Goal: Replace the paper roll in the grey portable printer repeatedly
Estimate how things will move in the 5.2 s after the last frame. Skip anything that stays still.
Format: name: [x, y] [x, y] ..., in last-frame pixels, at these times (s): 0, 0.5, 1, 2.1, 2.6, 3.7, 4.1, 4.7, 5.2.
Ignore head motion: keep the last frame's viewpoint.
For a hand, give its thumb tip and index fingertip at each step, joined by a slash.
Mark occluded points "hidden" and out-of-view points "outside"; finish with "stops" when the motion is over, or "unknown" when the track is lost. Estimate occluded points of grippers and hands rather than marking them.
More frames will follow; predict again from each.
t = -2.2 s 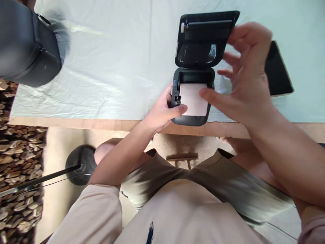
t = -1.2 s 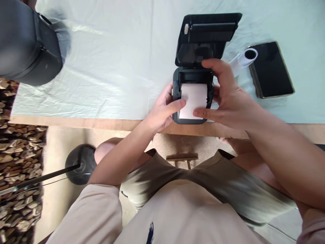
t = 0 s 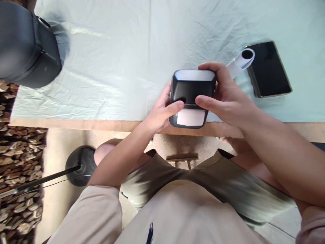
grey portable printer: [192, 97] [192, 97] [193, 96] [186, 90] [185, 89] [185, 90] [187, 91] stops
white paper roll with narrow core: [191, 117] [191, 116] [197, 93] [226, 70] [213, 88] stops
white paper roll with wide core: [241, 62] [241, 62] [241, 62] [241, 62] [241, 62] [231, 65] [222, 72] [197, 93] [191, 110]
left hand: [186, 98]/[185, 82] [171, 77]/[185, 88] [185, 89]/[190, 87] [172, 82]/[179, 81] [172, 82]/[177, 83] [171, 82]/[177, 82] [177, 84]/[178, 81] [178, 84]/[181, 81] [189, 97]/[182, 81]
right hand: [192, 102]/[195, 72] [193, 106]/[194, 70] [219, 68]/[234, 67] [211, 82]/[219, 67] [223, 78]/[229, 52] [224, 74]/[223, 55] unknown

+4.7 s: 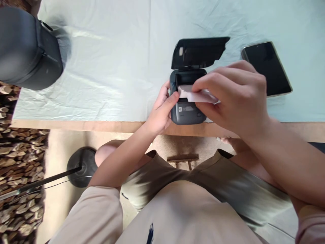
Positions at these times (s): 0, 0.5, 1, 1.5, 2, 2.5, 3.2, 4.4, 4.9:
white paper roll with wide core: [196, 94] [190, 110] [186, 119] [189, 113] [187, 115] [191, 96] [213, 76] [247, 55] [247, 55]
left hand: [177, 85]/[180, 82] [188, 98]/[181, 82] [181, 95]/[185, 86] [165, 79]/[181, 85] [165, 79]/[187, 82] [179, 87]/[189, 85] [176, 85]/[184, 85] [173, 81]/[185, 85] [174, 82]/[188, 83]
right hand: [190, 90]/[191, 96] [217, 83]/[217, 93] [192, 101]/[185, 79] [198, 98]/[193, 74] [193, 99]/[193, 79] [206, 85]/[198, 87] [218, 85]/[213, 67] [217, 87]/[206, 80] [219, 90]/[215, 88]

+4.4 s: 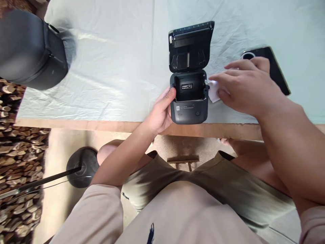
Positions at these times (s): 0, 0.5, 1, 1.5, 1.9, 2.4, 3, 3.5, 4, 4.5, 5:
grey portable printer: [189, 94] [189, 93] [189, 93] [190, 95] [190, 96] [191, 96] [192, 96] [191, 96] [196, 97] [185, 106] [192, 102]
white paper roll with narrow core: [214, 91] [215, 95] [243, 58] [233, 67] [197, 90] [192, 89] [190, 95] [191, 100] [197, 105] [179, 122] [191, 118]
left hand: [175, 83]/[187, 87] [176, 84]/[189, 85] [176, 84]/[189, 85] [179, 85]/[188, 86] [180, 87]/[187, 87] [182, 87]/[189, 87] [181, 85]/[188, 83] [192, 98]/[187, 83] [196, 119]/[173, 71] [169, 92]/[180, 77] [186, 94]/[183, 80]
right hand: [218, 89]/[207, 82] [220, 92]/[216, 90] [218, 79]/[231, 63] [209, 86]/[232, 75] [195, 92]/[202, 88] [198, 89]/[198, 93] [199, 95]/[195, 104] [204, 98]/[201, 105] unknown

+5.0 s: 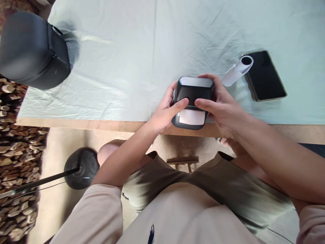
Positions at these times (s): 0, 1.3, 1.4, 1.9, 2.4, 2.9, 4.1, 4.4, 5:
grey portable printer: [192, 102] [194, 105] [194, 105] [193, 101] [190, 99] [194, 100] [189, 94] stops
white paper roll with narrow core: [192, 117] [193, 122] [193, 121] [193, 116] [189, 108] [195, 100] [221, 83] [211, 93] [214, 93]
left hand: [188, 94]/[184, 81] [191, 102]/[185, 82] [191, 100]/[185, 82] [175, 84]/[180, 78] [173, 78]/[189, 84] [188, 88]/[190, 80] [176, 83]/[183, 82] stops
right hand: [191, 102]/[196, 80] [193, 107]/[198, 84] [192, 107]/[198, 84] [194, 102]/[200, 69] [196, 96]/[203, 71] [200, 93]/[197, 92] [209, 93]/[216, 76] [206, 99]/[203, 89] [228, 76]/[232, 60]

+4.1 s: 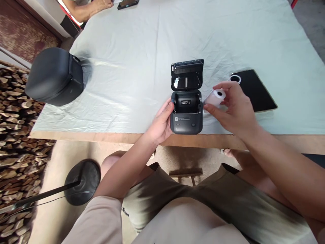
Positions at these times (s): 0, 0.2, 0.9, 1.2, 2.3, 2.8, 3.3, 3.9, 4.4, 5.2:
grey portable printer: [186, 108] [187, 108] [188, 109] [189, 109] [190, 112] [191, 111] [193, 114] [193, 118] [193, 118] [191, 113]
white paper roll with narrow core: [214, 99] [207, 107] stops
white paper roll with wide core: [235, 80] [235, 80] [228, 86] [228, 83] [195, 109] [195, 114] [197, 119] [196, 135] [198, 134] [197, 115]
left hand: [174, 99]/[181, 98] [174, 100]/[181, 97] [175, 100]/[182, 98] [176, 100]/[181, 96] [183, 103]/[185, 97] [181, 102]/[183, 98] [195, 126]/[184, 96] [191, 125]/[183, 97] [177, 104]/[185, 99] [183, 105]/[183, 98]
right hand: [204, 107]/[209, 93] [203, 112]/[199, 103] [222, 90]/[224, 78] [219, 90]/[226, 74] [198, 107]/[190, 105] [193, 111]/[196, 117] [224, 89]/[232, 77] [194, 119]/[187, 101] [194, 118]/[189, 102] [213, 99]/[211, 93]

